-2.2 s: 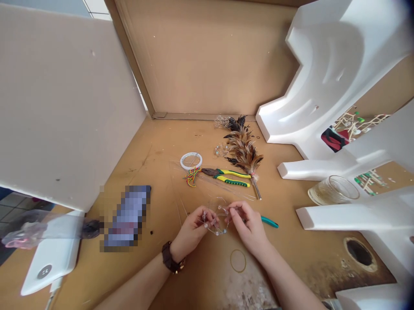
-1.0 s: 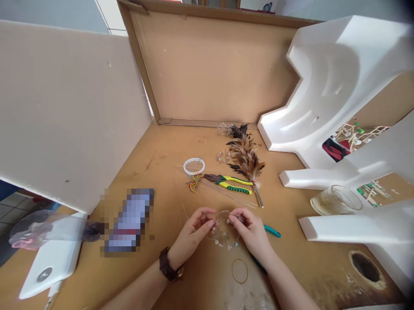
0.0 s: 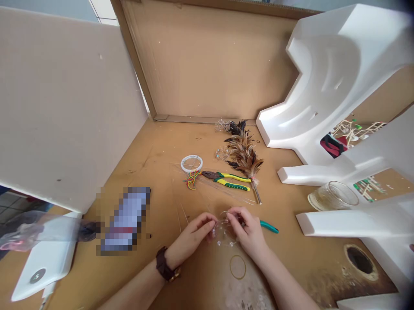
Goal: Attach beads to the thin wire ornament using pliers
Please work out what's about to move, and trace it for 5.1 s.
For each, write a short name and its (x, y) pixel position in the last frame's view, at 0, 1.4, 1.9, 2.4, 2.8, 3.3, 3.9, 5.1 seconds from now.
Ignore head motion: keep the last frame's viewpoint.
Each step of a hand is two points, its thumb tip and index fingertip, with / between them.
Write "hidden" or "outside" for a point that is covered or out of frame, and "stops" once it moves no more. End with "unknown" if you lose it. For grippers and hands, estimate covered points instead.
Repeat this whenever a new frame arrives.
thin wire ornament with clear beads: (224, 229) (224, 220) (224, 223) (223, 226) (222, 228) stops
left hand: (216, 223)/(218, 226) (217, 225)/(216, 227) (214, 224)/(219, 215) (215, 225)/(220, 222) (214, 224)/(218, 221) stops
right hand: (230, 216)/(227, 217) (230, 216)/(231, 204) (230, 215)/(231, 206) (229, 217)/(229, 208) stops

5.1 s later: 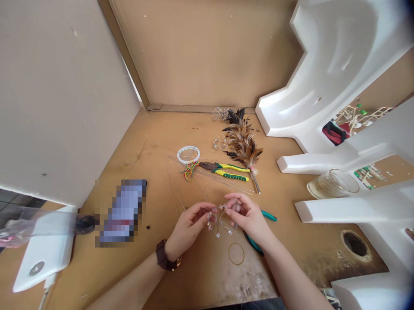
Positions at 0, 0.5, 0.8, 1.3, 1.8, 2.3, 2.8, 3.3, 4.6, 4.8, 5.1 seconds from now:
thin wire ornament with clear beads: (221, 220) (221, 220) (221, 220) (220, 219) (216, 218) (224, 216) (220, 209) (217, 213) (211, 208) (211, 210) (214, 213)
left hand: (213, 214)/(215, 209) (212, 216)/(215, 211) (213, 215)/(216, 211) (211, 215)/(215, 206) (210, 210)/(215, 205) (212, 214)/(220, 212) (212, 210)/(217, 216) (214, 215)/(220, 221) (214, 214)/(217, 213) stops
right hand: (226, 211)/(226, 199) (226, 211)/(225, 199) (226, 210)/(225, 199) (225, 210)/(224, 199) (226, 212)/(226, 197) (233, 201)/(231, 196) (231, 202)/(231, 194) (223, 212)/(225, 217) (218, 221)/(212, 221) (218, 221)/(212, 222) (227, 213)/(223, 211)

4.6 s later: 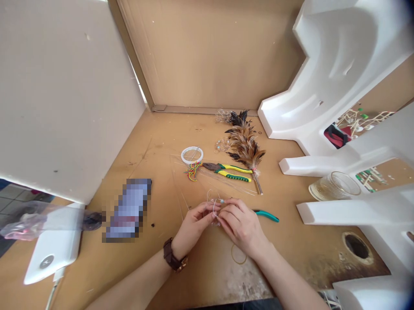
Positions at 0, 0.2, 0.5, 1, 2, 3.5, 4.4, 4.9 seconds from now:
thin wire ornament with clear beads: (215, 208) (215, 209) (218, 212) (224, 213) (225, 208) (220, 216) (219, 224) (225, 213)
left hand: (218, 213)/(221, 212) (217, 213)/(219, 212) (219, 215)/(220, 215) (218, 216)/(222, 211) (215, 212)/(216, 211) (212, 210)/(214, 213) (216, 215)/(217, 221) outside
right hand: (222, 220)/(216, 220) (222, 220)/(216, 220) (231, 213)/(227, 210) (230, 205)/(227, 203) (238, 198)/(234, 197) (225, 209)/(225, 210) (222, 219)/(221, 219) (230, 206)/(230, 206)

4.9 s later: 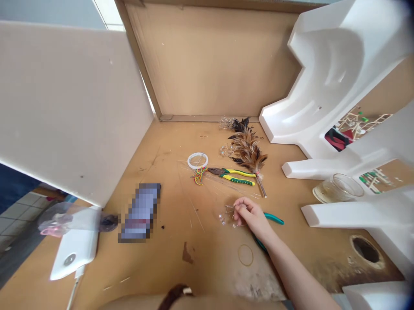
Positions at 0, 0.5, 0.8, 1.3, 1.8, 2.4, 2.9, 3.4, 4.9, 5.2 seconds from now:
thin wire ornament with clear beads: (229, 215) (227, 212) (229, 211) (227, 212) (226, 213) (227, 215) (223, 210) (225, 210) (222, 217) (222, 217)
right hand: (234, 208)/(234, 208) (235, 205)/(236, 206) (231, 208)/(232, 209) (229, 209)/(228, 211) (231, 212)/(227, 212) (231, 211)/(227, 207) (230, 212)/(223, 209) (231, 210)/(228, 210) (276, 238)/(266, 221) (273, 237)/(263, 222)

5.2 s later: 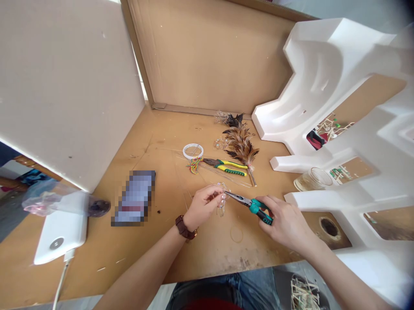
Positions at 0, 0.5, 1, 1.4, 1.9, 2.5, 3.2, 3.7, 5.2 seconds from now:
thin wire ornament with clear beads: (221, 199) (221, 200) (221, 200) (222, 200) (222, 201) (227, 208) (223, 209) (221, 209) (225, 214)
left hand: (224, 196)/(227, 197) (224, 196)/(227, 197) (225, 196)/(228, 197) (225, 197)/(227, 199) (226, 198)/(227, 200) (227, 202)/(226, 209) (224, 197)/(225, 201) (221, 193)/(217, 196) (211, 187)/(211, 179)
right hand: (264, 216)/(256, 204) (263, 219)/(253, 205) (263, 220)/(252, 207) (263, 220)/(252, 205) (262, 220)/(251, 206) (274, 219)/(264, 209) (266, 215)/(262, 206) (255, 210)/(257, 201) (250, 208)/(254, 198)

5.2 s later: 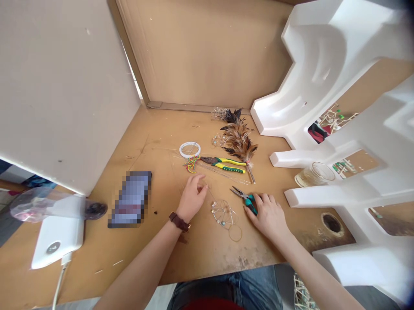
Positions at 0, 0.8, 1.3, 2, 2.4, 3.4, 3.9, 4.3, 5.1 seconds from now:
thin wire ornament with clear beads: (223, 214) (227, 203) (219, 189) (217, 197) (221, 197) (221, 200) (220, 204) (220, 203) (218, 198)
left hand: (208, 186)/(208, 178) (219, 191)/(217, 196) (209, 184)/(208, 188) (211, 192)/(214, 191) (214, 196)/(217, 192) (216, 195)/(216, 194) (218, 196)/(218, 197) (217, 194)/(217, 195) (214, 191)/(214, 191)
right hand: (248, 206)/(252, 195) (240, 194)/(233, 200) (229, 182)/(226, 184) (223, 195)/(222, 197) (224, 191)/(221, 196) (228, 190)/(226, 192) (226, 191)/(226, 186) (227, 192)/(225, 189) (224, 195)/(222, 191)

